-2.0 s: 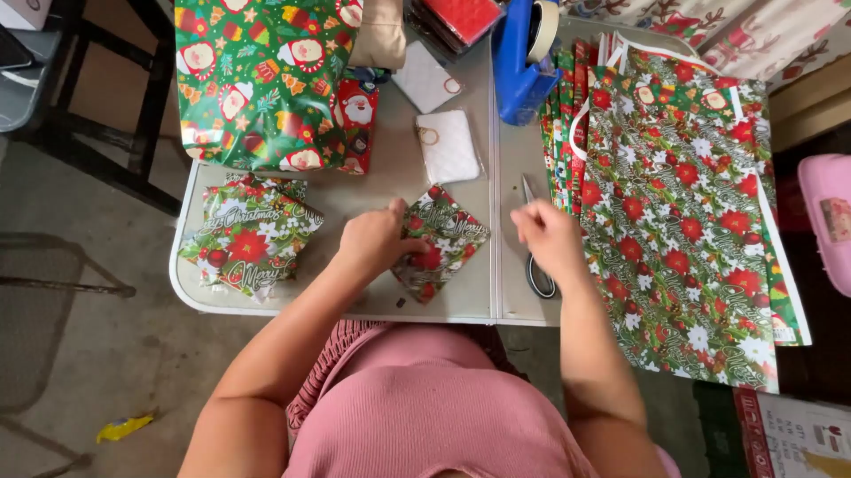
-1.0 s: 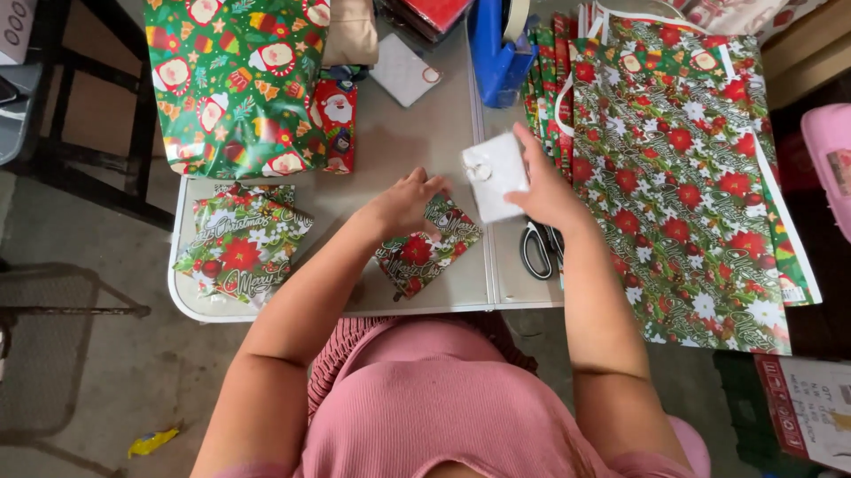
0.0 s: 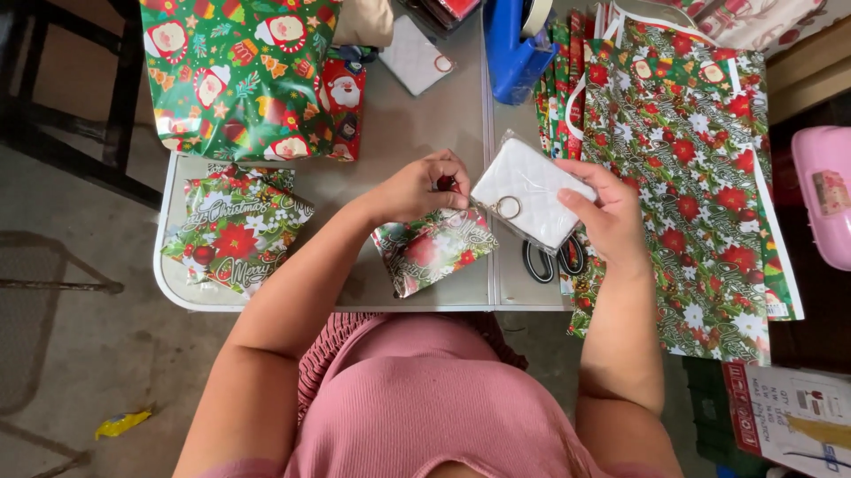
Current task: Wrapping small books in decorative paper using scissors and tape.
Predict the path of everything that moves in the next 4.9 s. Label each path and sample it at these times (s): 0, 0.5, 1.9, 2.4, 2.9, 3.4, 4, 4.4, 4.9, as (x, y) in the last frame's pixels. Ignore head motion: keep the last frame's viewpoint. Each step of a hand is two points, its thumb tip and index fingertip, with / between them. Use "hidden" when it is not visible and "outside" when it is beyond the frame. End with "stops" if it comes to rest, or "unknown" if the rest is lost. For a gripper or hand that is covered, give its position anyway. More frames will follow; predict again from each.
small white quilted book with ring in clear plastic: (532, 193) (521, 212) (487, 244) (463, 257) (457, 275) (442, 277) (495, 219) (509, 166) hidden
poinsettia-print wrapping paper pouch: (432, 246) (381, 274) (373, 277) (375, 277) (372, 282) (371, 282) (434, 239) (481, 205) (462, 199)
left hand: (468, 206)/(464, 197) (432, 252)/(433, 210) (410, 237)/(412, 246) (401, 236)/(407, 244) (398, 237)/(422, 225) (399, 229)/(427, 205) (462, 182)/(455, 185) (481, 142)/(480, 151) (486, 177)/(487, 147)
right hand: (560, 193)/(560, 165) (545, 206)/(536, 182) (514, 240)/(512, 221) (488, 251)/(489, 231) (475, 262)/(471, 244) (450, 252)/(442, 237) (500, 195)/(511, 167) (530, 176)/(528, 174) (492, 183)/(495, 184)

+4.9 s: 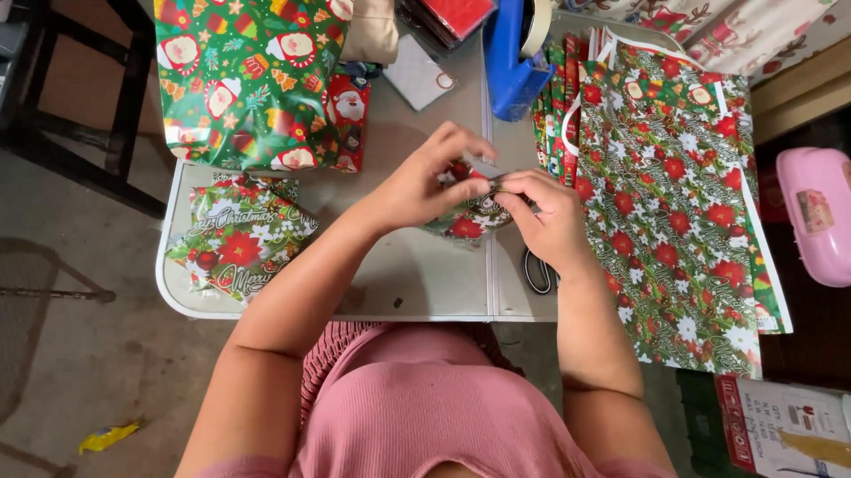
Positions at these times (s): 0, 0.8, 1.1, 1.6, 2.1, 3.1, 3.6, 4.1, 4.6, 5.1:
poinsettia-print wrapping paper pouch: (465, 207) (463, 248) (456, 236) (466, 228) (447, 239) (451, 191) (448, 215) stops
left hand: (489, 187)/(490, 158) (470, 211)/(463, 204) (479, 199)/(478, 148) (453, 248)/(474, 219) (448, 240)/(448, 223) (442, 219)/(445, 214) (418, 258)/(421, 257) (417, 256)/(419, 255) (415, 256)/(416, 255) (432, 263)/(433, 263)
right hand: (494, 193)/(497, 194) (496, 207)/(498, 206) (499, 220)/(500, 226) (516, 221)/(518, 207) (491, 232)/(487, 228) (474, 216)/(476, 211) (471, 259)/(466, 259) (477, 258)/(467, 259) (461, 257)/(461, 258) (462, 259)/(460, 262)

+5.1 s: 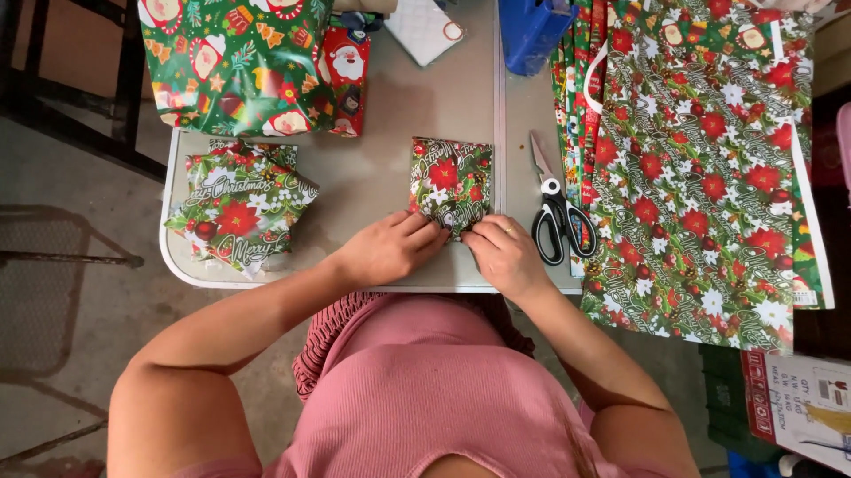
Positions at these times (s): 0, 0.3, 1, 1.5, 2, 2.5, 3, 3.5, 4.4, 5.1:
left hand: (434, 240)/(436, 240) (430, 241)/(433, 241) (443, 239)/(440, 237) (429, 236)/(428, 236) (431, 230)/(422, 227) (416, 228)/(414, 225) (428, 229)/(410, 226) (416, 219)/(423, 202) (443, 235)/(449, 231) (443, 234)/(454, 231)
right hand: (466, 236)/(464, 238) (467, 238)/(466, 240) (473, 232)/(471, 235) (457, 234)/(460, 235) (462, 232)/(468, 236) (467, 227)/(472, 233) (466, 230)/(476, 233) (466, 230)/(478, 230) (465, 230)/(486, 227) (482, 231)/(492, 230)

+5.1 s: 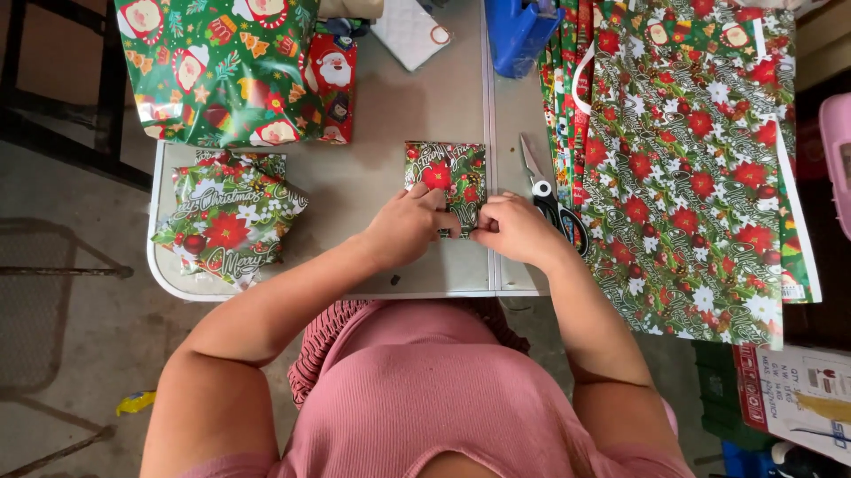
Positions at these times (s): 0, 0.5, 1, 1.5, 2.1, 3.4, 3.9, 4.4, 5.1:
left hand: (437, 240)/(447, 236) (435, 235)/(451, 239) (407, 241)/(403, 232) (416, 234)/(402, 232) (406, 230)/(387, 231) (414, 230)/(401, 229) (554, 51)/(523, 75) (507, 44)/(499, 47) (400, 238)/(390, 240)
right hand: (476, 235)/(486, 235) (491, 221)/(503, 221) (461, 242)/(472, 222) (447, 244)/(448, 240) (423, 235)/(442, 231) (575, 24)/(571, 27) (537, 112)/(536, 117) (523, 105)/(531, 129) (482, 249)/(488, 258)

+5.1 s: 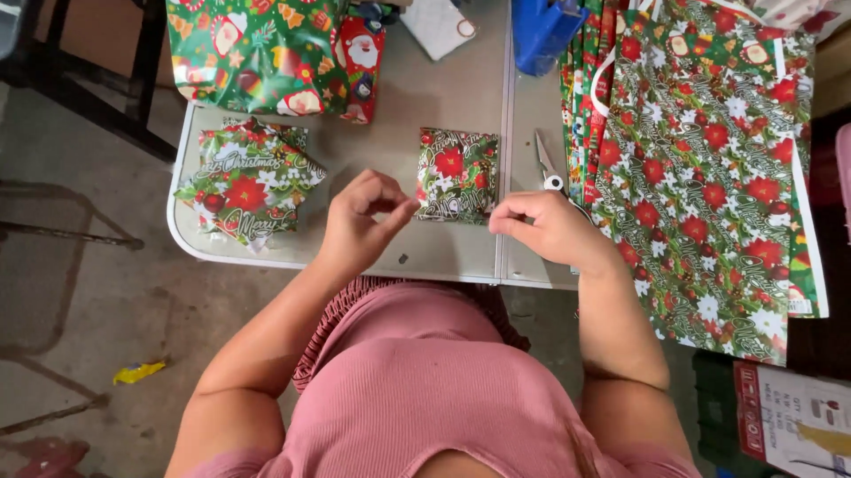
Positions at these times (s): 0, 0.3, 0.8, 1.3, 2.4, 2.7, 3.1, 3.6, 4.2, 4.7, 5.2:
poinsettia-print wrapping paper pouch: (456, 175) (456, 175) (455, 171) (453, 168) (452, 169) (453, 170) (455, 164) (459, 162) (458, 157) (457, 139) (458, 136)
left hand: (414, 204)/(403, 206) (419, 222)/(408, 228) (425, 217)/(410, 217) (429, 213)/(411, 216) (431, 209)/(414, 208) (428, 212)/(407, 211) (463, 218)/(441, 178) (440, 199)/(416, 154) (455, 192)/(446, 177) (455, 185)/(453, 169) (464, 190)/(461, 166)
right hand: (492, 221)/(497, 231) (489, 235)/(480, 209) (481, 221)/(477, 210) (478, 211)/(476, 200) (477, 210)/(479, 191) (478, 214)/(480, 190) (477, 211)/(480, 190) (476, 208)/(483, 189) (479, 198)/(491, 190) (498, 190)/(508, 190) (512, 178)/(504, 190)

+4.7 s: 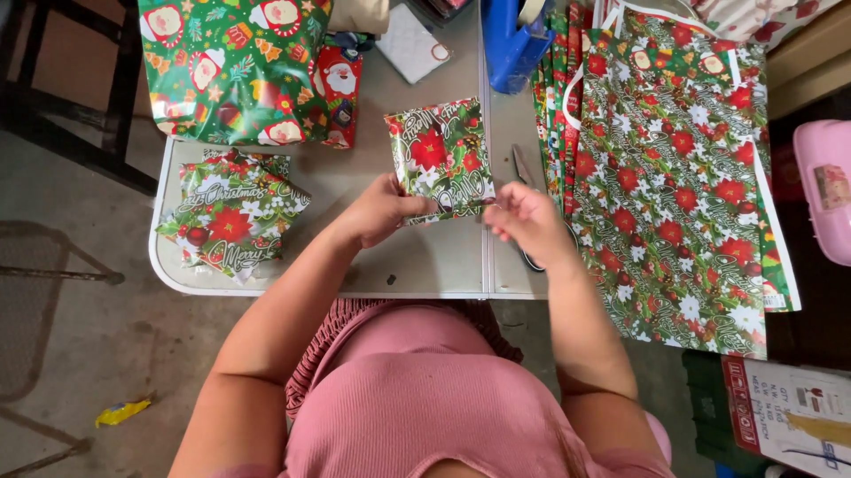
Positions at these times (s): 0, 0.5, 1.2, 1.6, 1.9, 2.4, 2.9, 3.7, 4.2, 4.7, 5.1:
poinsettia-print wrapping paper pouch: (440, 161) (440, 156) (440, 155) (453, 161) (482, 155) (499, 154) (486, 159) (463, 177) (458, 202) (454, 212) (451, 211)
black-and-white handled scissors: (529, 193) (529, 193) (529, 193) (529, 193) (529, 193) (529, 193) (529, 193) (532, 206) (513, 225) (502, 229) (503, 231)
left hand: (442, 208)/(439, 192) (451, 213)/(446, 190) (448, 211)/(443, 186) (453, 219)/(445, 206) (438, 215)/(435, 210) (434, 180)/(433, 184) (410, 159)/(417, 174) (450, 142)/(455, 129) (447, 160)/(460, 149) (449, 169)/(468, 155) (450, 172)/(466, 156)
right hand: (484, 211)/(493, 210) (497, 198)/(489, 210) (513, 195)/(505, 193) (474, 199)/(479, 200) (488, 195)/(494, 194) (474, 208)/(488, 201) (456, 217)/(463, 212) (534, 243)/(550, 221) (529, 275)/(527, 223) (512, 269)/(512, 223) (511, 265)/(513, 225)

